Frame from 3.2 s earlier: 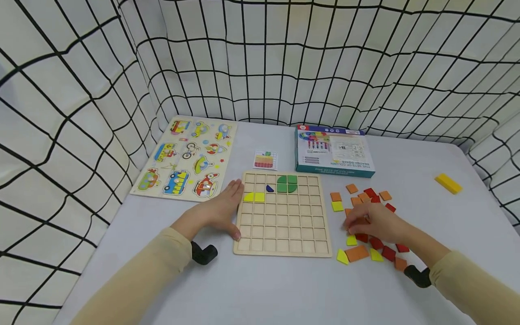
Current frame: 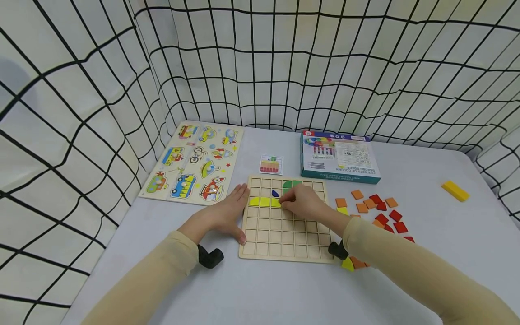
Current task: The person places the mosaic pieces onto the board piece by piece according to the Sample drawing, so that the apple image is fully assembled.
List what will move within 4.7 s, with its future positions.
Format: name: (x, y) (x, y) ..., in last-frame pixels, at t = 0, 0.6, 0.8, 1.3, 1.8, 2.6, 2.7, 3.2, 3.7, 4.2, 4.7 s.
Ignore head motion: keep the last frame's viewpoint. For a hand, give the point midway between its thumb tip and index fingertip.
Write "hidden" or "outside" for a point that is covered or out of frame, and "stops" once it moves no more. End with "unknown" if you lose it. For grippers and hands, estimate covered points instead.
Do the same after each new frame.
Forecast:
yellow quarter-circle tile: (347, 265) (347, 265) (347, 265) (347, 265) (347, 265) (346, 259) (346, 260) (317, 217) (295, 197) (287, 201) (287, 203)
right hand: (270, 203) (326, 210) (341, 229) (339, 224) (332, 214) (331, 261) (330, 260) (305, 217) (284, 197) (277, 198) (277, 200)

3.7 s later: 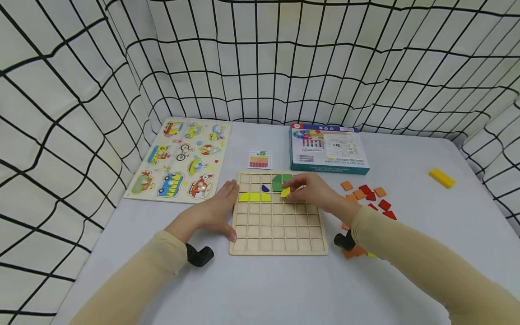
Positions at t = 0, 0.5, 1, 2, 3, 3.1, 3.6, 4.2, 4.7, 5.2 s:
yellow square tile: (332, 204) (332, 204) (332, 204) (332, 204) (333, 204) (333, 204) (330, 204) (290, 196) stops
right hand: (275, 192) (267, 194) (267, 196) (331, 214) (322, 207) (322, 206) (319, 202) (283, 193) (280, 195) (297, 197)

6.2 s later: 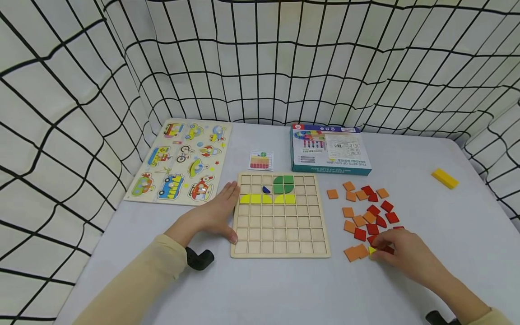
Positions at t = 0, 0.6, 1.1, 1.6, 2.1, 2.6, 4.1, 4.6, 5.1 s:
yellow quarter-circle tile: (372, 251) (374, 254) (358, 234) (317, 206) (304, 196) (301, 201) stops
right hand: (360, 253) (359, 256) (344, 232) (306, 203) (292, 192) (290, 197) (339, 187) (338, 196) (334, 196)

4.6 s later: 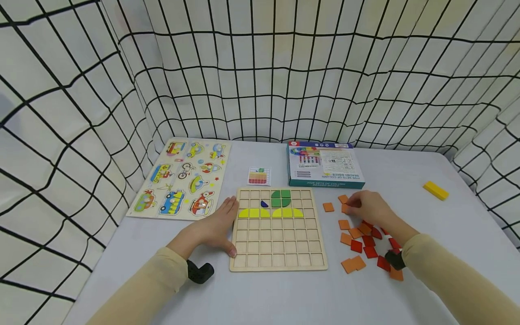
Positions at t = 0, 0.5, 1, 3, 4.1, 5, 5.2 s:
orange square tile: (346, 209) (342, 208) (302, 220) stops
orange square tile: (343, 199) (343, 199) (343, 199) (343, 203) (301, 233) stops
right hand: (334, 208) (330, 208) (294, 216) (329, 203) (291, 232) (342, 209) (342, 210)

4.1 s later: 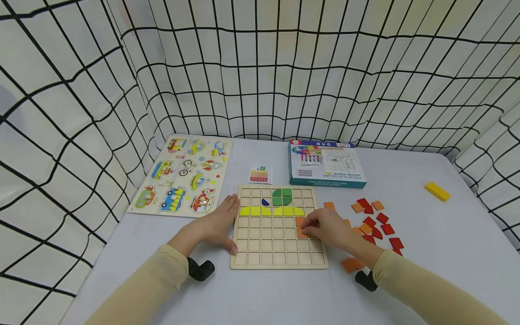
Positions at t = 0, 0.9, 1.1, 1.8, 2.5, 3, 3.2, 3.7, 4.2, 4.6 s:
orange square tile: (357, 207) (357, 205) (358, 205) (318, 210) (289, 220) stops
orange square tile: (329, 206) (329, 206) (329, 206) (329, 206) (329, 206) (329, 206) (329, 206) (329, 206) (327, 207) (292, 225)
right hand: (292, 230) (343, 208) (343, 210) (309, 209) (279, 218) (279, 218) (291, 207) (317, 206) (315, 207) (285, 223)

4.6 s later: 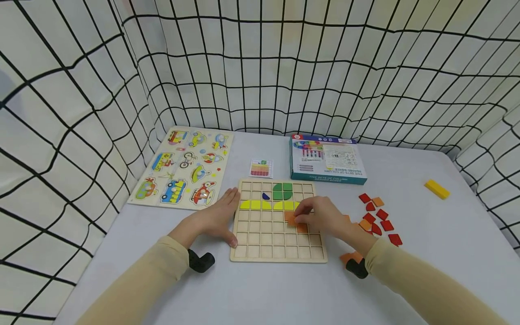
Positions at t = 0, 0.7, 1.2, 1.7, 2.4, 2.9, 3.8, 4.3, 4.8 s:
orange square tile: (346, 218) (346, 218) (346, 218) (344, 218) (337, 213) (288, 210) (278, 216) stops
right hand: (285, 218) (280, 223) (287, 217) (328, 216) (324, 213) (280, 207) (268, 214) (270, 212) (322, 199)

